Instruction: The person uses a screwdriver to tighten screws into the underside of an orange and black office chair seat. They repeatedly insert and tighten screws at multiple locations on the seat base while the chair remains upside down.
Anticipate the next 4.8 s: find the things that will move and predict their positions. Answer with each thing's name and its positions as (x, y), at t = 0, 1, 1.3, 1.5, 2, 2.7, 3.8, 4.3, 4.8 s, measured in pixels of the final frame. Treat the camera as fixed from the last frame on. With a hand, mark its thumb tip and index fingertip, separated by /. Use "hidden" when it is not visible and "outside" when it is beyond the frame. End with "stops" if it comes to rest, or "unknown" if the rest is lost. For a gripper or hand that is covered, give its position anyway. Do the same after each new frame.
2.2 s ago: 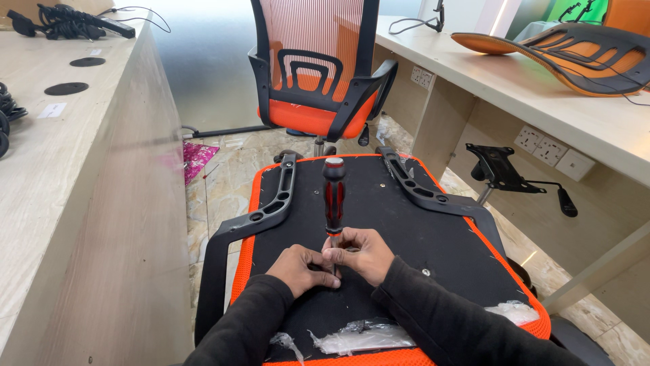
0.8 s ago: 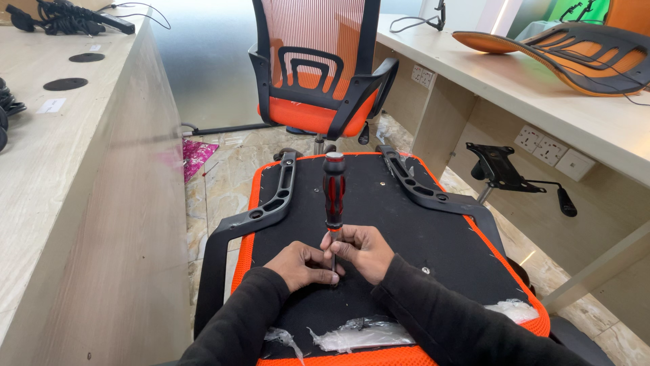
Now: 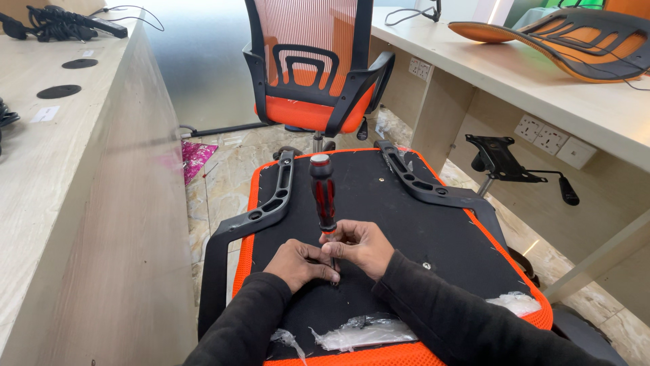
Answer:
red and black screwdriver: (325, 206) (326, 206) (329, 201) (324, 202) (322, 202) (334, 196) (332, 200) stops

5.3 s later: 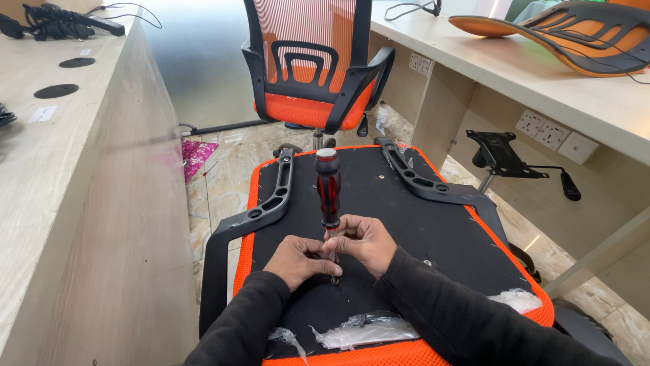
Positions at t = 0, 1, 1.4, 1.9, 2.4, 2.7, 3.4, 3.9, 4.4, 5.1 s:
red and black screwdriver: (329, 201) (332, 200) (322, 203) (327, 196) (329, 201) (327, 205) (336, 196) (325, 204) (333, 199) (305, 242)
black screw: (334, 280) (335, 280) (334, 279) (335, 280) (335, 279) (335, 279) (335, 282) (335, 281) (334, 281) (350, 284)
left hand: (337, 271)/(336, 264) (339, 269)/(337, 261) (335, 267)/(337, 258) (337, 268)/(338, 263) (335, 266)/(339, 257) (335, 270)/(337, 259) (340, 275)/(342, 266) (339, 280)/(338, 272) (340, 272)/(341, 264) (348, 288)/(351, 283)

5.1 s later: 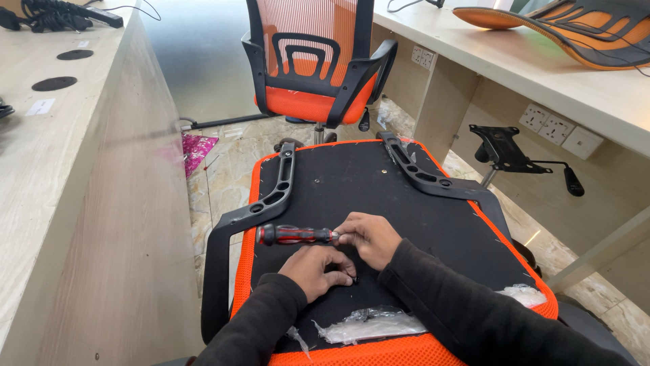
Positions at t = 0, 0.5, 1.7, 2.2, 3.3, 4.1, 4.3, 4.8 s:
red and black screwdriver: (307, 236) (303, 259) (324, 256) (331, 251) stops
black screw: (351, 279) (364, 284) (346, 263) stops
black screw: hidden hidden (298, 231) (321, 241) (336, 266) stops
left hand: (350, 282)/(353, 277) (359, 282)/(362, 276) (297, 216)/(306, 199) (317, 228)/(327, 208) (324, 243)/(328, 243) stops
right hand: (343, 238)/(334, 236) (353, 256)/(337, 239) (349, 257)/(332, 242) (328, 239)/(323, 237) (339, 273)/(330, 261) (333, 277)/(337, 268) (331, 278)/(335, 266) (329, 281)/(343, 269)

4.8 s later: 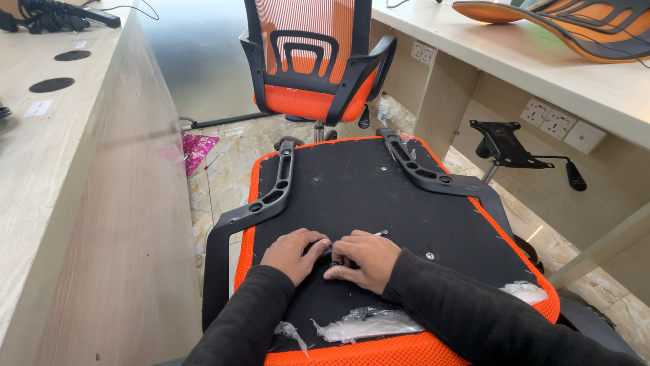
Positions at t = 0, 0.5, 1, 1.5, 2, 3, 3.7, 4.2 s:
red and black screwdriver: (330, 250) (330, 250) (330, 250) (330, 250) (330, 250) (330, 250) (327, 241) (324, 186)
black screw: (345, 261) (345, 261) (345, 261) (345, 261) (345, 261) (345, 261) (345, 261) (338, 249)
left hand: (325, 243)/(326, 242) (325, 243)/(326, 242) (325, 244)/(326, 243) (323, 243)/(325, 241) (324, 244)/(325, 243) (328, 244)/(327, 241) (324, 246)/(325, 229) (340, 240)/(347, 237)
right hand: (328, 280)/(343, 267) (331, 277)/(342, 264) (330, 277)/(342, 266) (329, 284)/(331, 259) (326, 277)/(327, 265) (334, 255)/(344, 252) (353, 244)/(350, 243) (353, 218)/(348, 225)

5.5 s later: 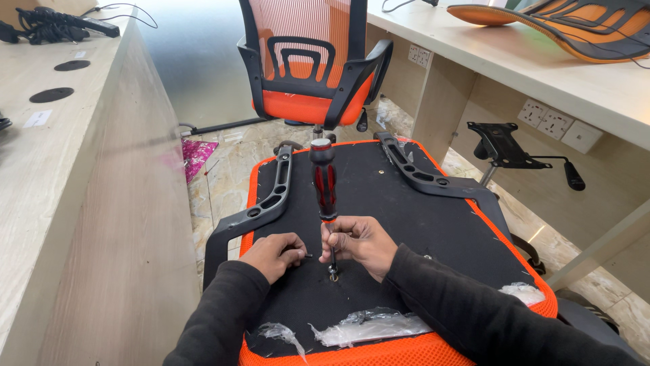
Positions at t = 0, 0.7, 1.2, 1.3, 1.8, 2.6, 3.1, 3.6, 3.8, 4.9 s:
red and black screwdriver: (325, 195) (324, 200) (325, 195) (313, 202) (304, 219) (324, 199) (323, 196) (323, 201) (323, 197) (332, 199)
left hand: (302, 251)/(303, 253) (310, 249)/(310, 246) (333, 261)/(332, 254) (333, 260)/(337, 254) (338, 269)/(341, 267) (340, 262)/(336, 256) (338, 268)/(336, 265) stops
right hand: (329, 234)/(327, 243) (324, 248)/(329, 244) (325, 237)/(317, 239) (325, 242)/(316, 244) (322, 251)/(316, 252) (325, 240)/(321, 240) stops

